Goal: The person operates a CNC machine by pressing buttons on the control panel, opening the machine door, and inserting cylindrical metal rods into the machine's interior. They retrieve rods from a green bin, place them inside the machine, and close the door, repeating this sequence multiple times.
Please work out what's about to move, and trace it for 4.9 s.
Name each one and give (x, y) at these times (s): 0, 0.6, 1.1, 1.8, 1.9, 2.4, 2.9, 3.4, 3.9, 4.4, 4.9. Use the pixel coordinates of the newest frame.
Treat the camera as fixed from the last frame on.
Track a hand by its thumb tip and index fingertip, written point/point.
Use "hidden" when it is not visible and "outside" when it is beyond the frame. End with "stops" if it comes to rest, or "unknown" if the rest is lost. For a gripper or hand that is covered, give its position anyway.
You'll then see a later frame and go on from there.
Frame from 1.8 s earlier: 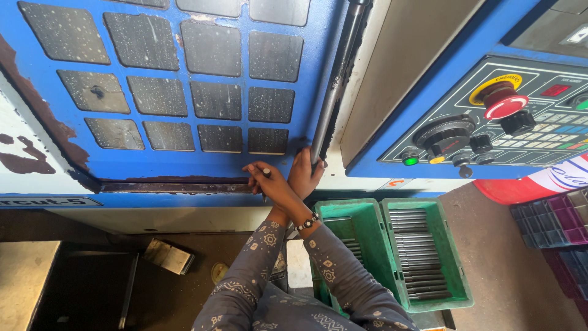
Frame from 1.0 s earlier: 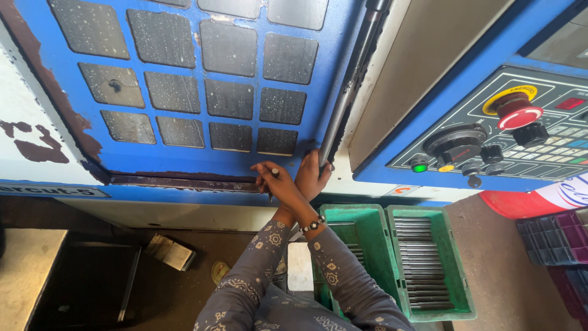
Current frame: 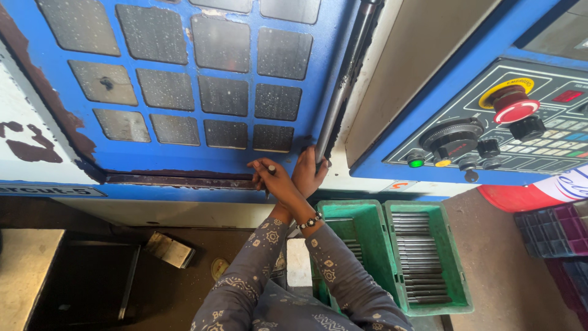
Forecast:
blue sliding machine door with windows: (195, 71) (195, 71) (195, 71) (195, 71) (195, 71) (195, 71) (195, 71) (195, 71) (195, 71) (163, 114) (128, 112)
cylindrical metal rod: (270, 177) (275, 177) (276, 175) (272, 173) (269, 174) (271, 170) (271, 173) (271, 178) (276, 181) (263, 172) (161, 185)
left hand: (330, 160)/(321, 143) (332, 156)/(322, 141) (330, 157)/(321, 142) (331, 160)/(323, 143) (332, 162)/(325, 145) (334, 166)/(329, 150) (333, 167)/(330, 150) (330, 166)/(327, 148) (331, 168)/(325, 145) (313, 166)/(305, 144) (231, 160)/(222, 140)
right hand: (256, 163)/(248, 167) (260, 162)/(253, 166) (262, 161)/(255, 165) (259, 160)/(253, 164) (257, 159)/(251, 163) (260, 154)/(255, 159) (260, 156)/(254, 159) (259, 163)/(253, 166) (263, 164)/(256, 167) (249, 153)/(243, 155) (144, 171)/(145, 175)

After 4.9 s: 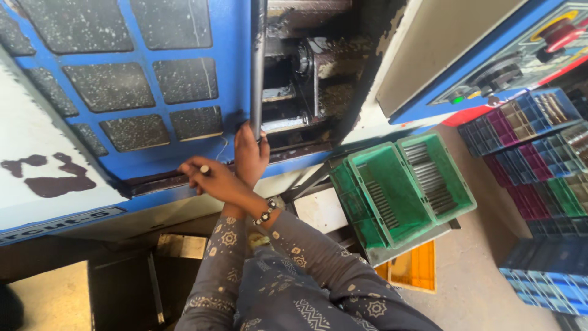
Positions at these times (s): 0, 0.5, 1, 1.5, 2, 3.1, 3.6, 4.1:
blue sliding machine door with windows: (161, 108) (120, 100) (96, 77) (75, 100) (89, 110) (54, 116) (72, 140) (81, 147)
cylindrical metal rod: (203, 177) (174, 189) (162, 189) (183, 195) (204, 116) (198, 111) (201, 105) (189, 92)
cylindrical metal rod: hidden hidden hidden hidden (190, 84) (193, 95) (187, 96) (188, 109)
left hand: (266, 134)/(255, 116) (238, 139)/(226, 128) (230, 147)/(218, 144) (205, 158)/(193, 167) (165, 156)/(162, 161) (158, 168)/(160, 174) (153, 169)/(158, 175) (156, 169)/(156, 171)
right hand: (184, 167)/(180, 171) (154, 184)/(151, 190) (141, 186)/(136, 191) (157, 208)/(148, 217) (204, 74)/(193, 91) (198, 82)/(194, 91) (193, 87)/(195, 95) (179, 116)/(207, 90)

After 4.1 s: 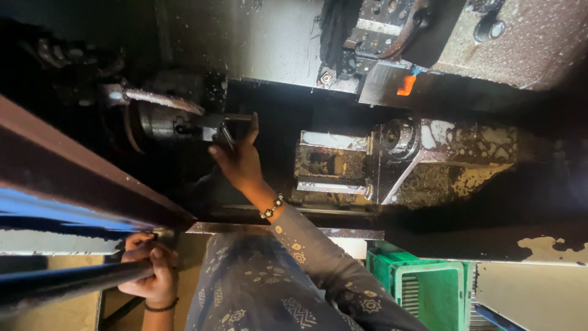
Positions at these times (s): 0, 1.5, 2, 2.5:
cylindrical metal rod: (228, 139) outside outside outside
right hand: (214, 149)/(261, 117) outside/(440, 316) (512, 330)/(554, 317) outside/(349, 330)

